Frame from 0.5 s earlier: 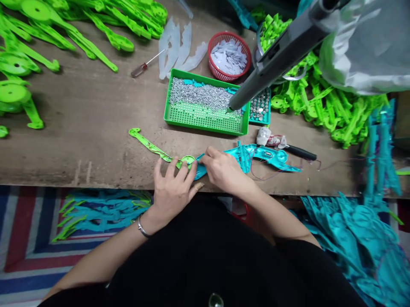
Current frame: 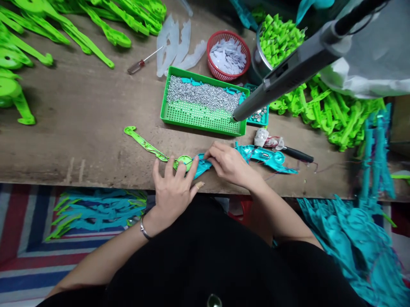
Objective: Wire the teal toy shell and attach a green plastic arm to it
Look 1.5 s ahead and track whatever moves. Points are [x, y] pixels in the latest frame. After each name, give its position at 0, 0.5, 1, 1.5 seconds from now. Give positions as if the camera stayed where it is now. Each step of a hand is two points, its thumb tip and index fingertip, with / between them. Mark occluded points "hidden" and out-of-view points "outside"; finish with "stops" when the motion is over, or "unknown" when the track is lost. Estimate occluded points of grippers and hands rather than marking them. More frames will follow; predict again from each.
right hand: [209, 158]/[205, 160] [206, 157]/[204, 160] [216, 155]/[211, 158] [223, 154]/[219, 156]

